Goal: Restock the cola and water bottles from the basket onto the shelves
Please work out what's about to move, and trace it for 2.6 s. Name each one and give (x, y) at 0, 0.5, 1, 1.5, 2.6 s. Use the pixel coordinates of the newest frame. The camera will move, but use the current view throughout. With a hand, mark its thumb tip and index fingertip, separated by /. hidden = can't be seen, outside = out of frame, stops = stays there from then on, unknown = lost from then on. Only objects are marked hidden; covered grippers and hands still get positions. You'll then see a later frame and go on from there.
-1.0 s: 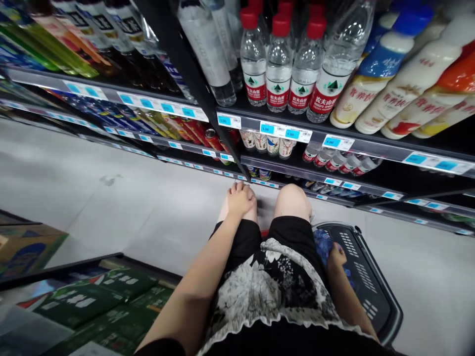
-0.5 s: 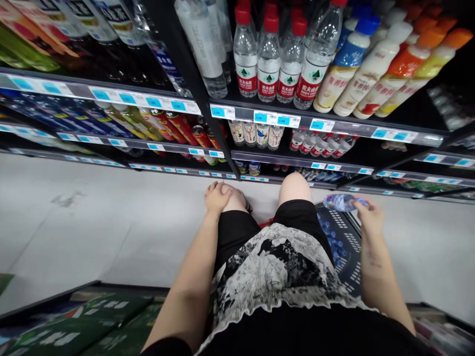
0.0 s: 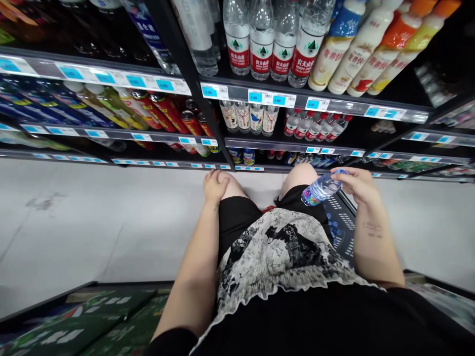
right hand: (331, 177)/(331, 172) (327, 173)/(329, 173) (318, 178)/(320, 175) (319, 191)/(329, 175) (314, 182)/(320, 174)

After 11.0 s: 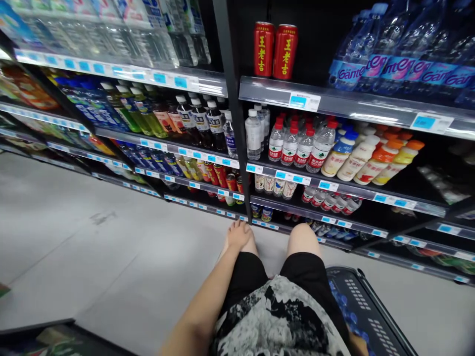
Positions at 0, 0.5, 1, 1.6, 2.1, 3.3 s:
small blue Ganten water bottle: hidden (350, 283) (333, 276) (330, 263) (329, 265) hidden

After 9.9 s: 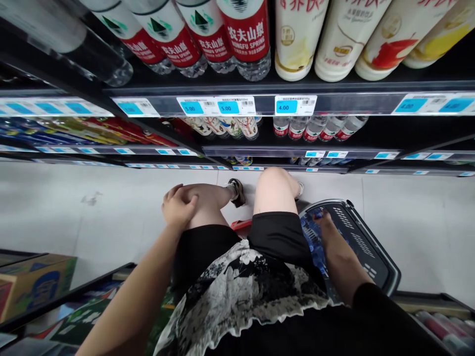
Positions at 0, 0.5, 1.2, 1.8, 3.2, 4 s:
small blue Ganten water bottle: hidden hidden (353, 242) (301, 301) hidden (282, 245)
left hand: (195, 195)/(192, 188) (195, 197)/(192, 189) (208, 199)/(207, 189) (195, 200)/(197, 192) (196, 200)/(198, 191) (207, 202)/(198, 190)
right hand: (320, 205)/(318, 207) (315, 224)/(316, 227) (374, 247)/(377, 235) (321, 309)/(325, 297) unknown

